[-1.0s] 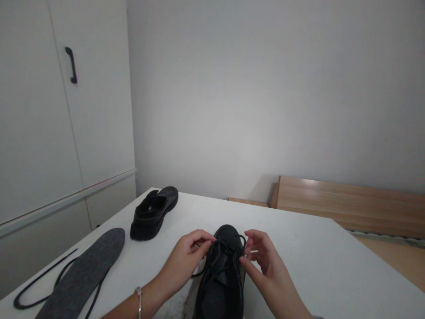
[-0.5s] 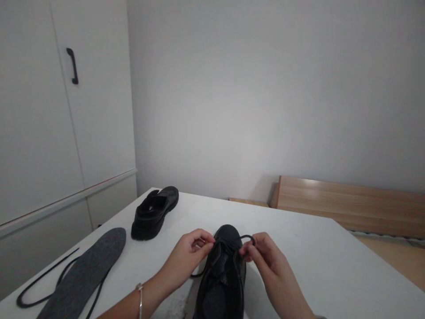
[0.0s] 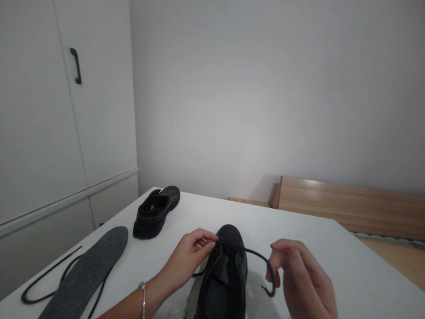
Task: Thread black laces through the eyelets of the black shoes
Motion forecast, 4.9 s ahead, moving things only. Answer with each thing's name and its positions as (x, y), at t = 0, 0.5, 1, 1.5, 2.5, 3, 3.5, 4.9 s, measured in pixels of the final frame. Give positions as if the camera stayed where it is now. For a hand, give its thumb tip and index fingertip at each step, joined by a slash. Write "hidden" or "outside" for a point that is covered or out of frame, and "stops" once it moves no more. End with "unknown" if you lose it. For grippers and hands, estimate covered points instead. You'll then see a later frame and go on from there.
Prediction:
black shoelace: (246, 250) (232, 248) (232, 251) (234, 244) (220, 253) (217, 254) (224, 249) (223, 241)
left hand: (219, 242)/(218, 243) (219, 248)/(217, 251) (215, 249)/(216, 253) (213, 243)/(210, 241) (184, 218)/(189, 237) (183, 246)/(197, 273) (218, 237)/(219, 242) (154, 217)/(153, 223)
right hand: (286, 245)/(271, 246) (240, 249)/(241, 257) (244, 246)/(247, 252) (265, 235)/(269, 238) (243, 246)/(239, 249) (241, 244)/(241, 251) (234, 246)/(233, 247) (313, 239)/(314, 238)

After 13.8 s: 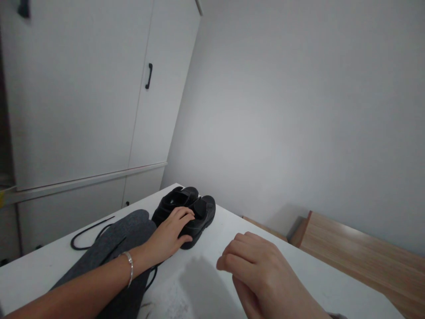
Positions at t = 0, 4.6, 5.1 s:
black shoe: (198, 221) outside outside

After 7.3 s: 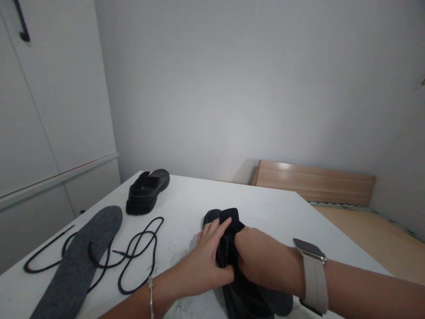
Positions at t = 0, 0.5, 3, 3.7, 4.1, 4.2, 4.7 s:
black shoe: (236, 272) (238, 272) (228, 252) stops
black shoelace: (135, 253) (135, 253) (149, 246) (211, 257) (199, 244) (200, 242) (206, 228)
left hand: (227, 275)/(229, 220) (226, 275)/(230, 221) (141, 241)/(140, 247) (176, 198)/(177, 192) (167, 184)/(165, 163) (174, 181)/(171, 168) (145, 142)/(149, 146)
right hand: (243, 255)/(240, 255) (238, 255)/(237, 259) (260, 245)/(250, 250) (274, 181)/(272, 183) (240, 224)/(239, 233) (239, 226)/(240, 236) (280, 179)/(278, 183)

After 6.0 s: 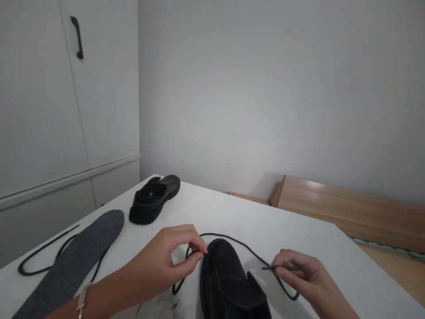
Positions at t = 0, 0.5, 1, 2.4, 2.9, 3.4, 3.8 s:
black shoe: (231, 287) (231, 287) (231, 287) (231, 287) (237, 291) (239, 287) (234, 298)
black shoelace: (229, 237) (220, 234) (219, 235) (219, 235) (219, 234) (221, 236) (232, 247)
left hand: (199, 254)/(205, 260) (198, 284)/(207, 286) (199, 280)/(207, 283) (200, 281)/(207, 284) (208, 276)/(224, 273) (233, 307)/(217, 296) (210, 299)/(207, 297)
right hand: (273, 266)/(273, 273) (263, 279)/(269, 292) (268, 280)/(275, 293) (259, 274)/(262, 287) (256, 278)/(252, 284) (247, 286)/(242, 285) (256, 299)/(234, 284)

